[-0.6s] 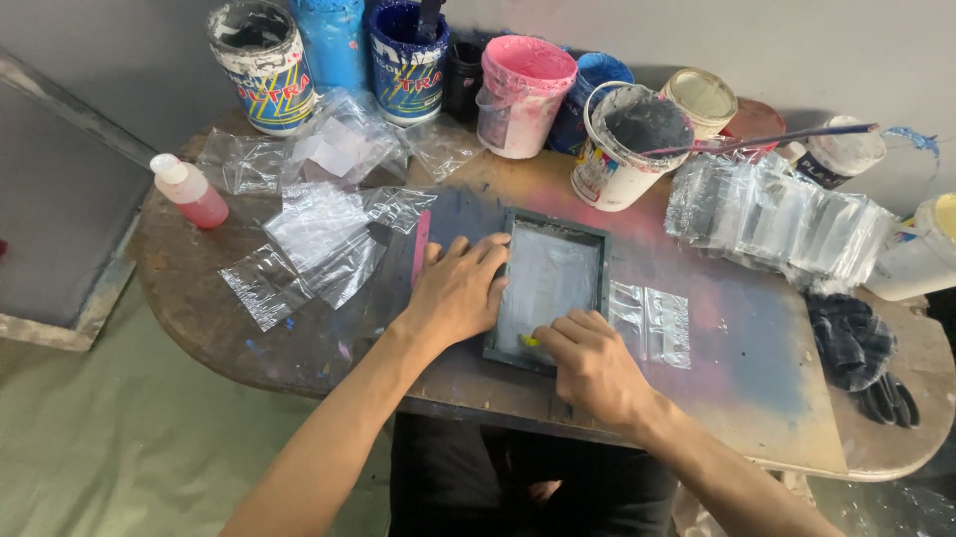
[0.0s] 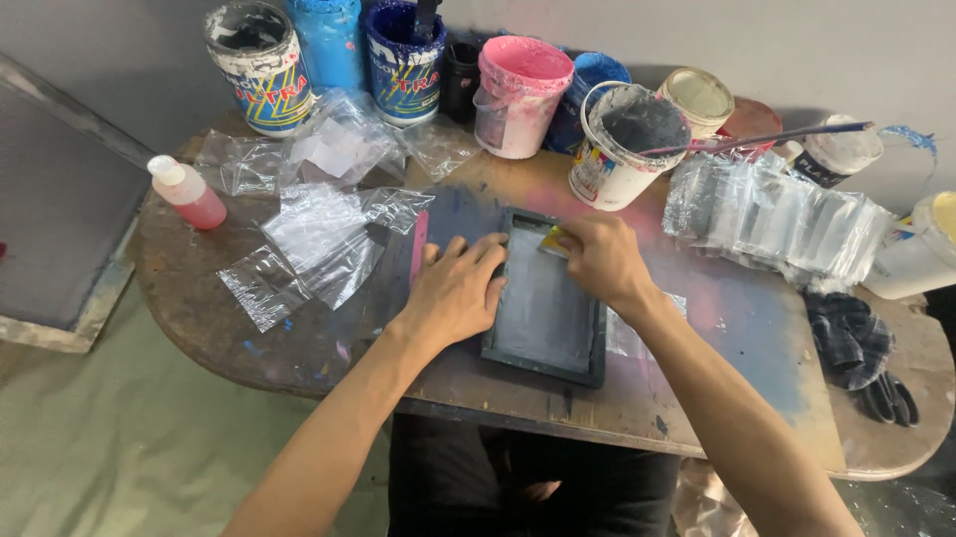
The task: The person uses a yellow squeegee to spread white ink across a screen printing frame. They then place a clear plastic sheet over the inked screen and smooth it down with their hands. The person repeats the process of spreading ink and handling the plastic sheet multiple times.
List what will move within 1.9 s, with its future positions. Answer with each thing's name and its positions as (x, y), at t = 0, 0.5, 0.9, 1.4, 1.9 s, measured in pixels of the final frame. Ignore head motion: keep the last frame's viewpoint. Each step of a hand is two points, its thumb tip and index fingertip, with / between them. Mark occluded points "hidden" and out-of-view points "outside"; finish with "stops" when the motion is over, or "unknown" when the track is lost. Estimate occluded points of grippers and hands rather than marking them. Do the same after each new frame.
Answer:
yellow squeegee: (556, 240) (534, 326) (573, 302) (598, 288) (594, 299)
right hand: (565, 238)/(562, 234) (553, 328)/(540, 335) (586, 299)/(583, 290) (602, 282)/(602, 268) (600, 277)/(607, 271)

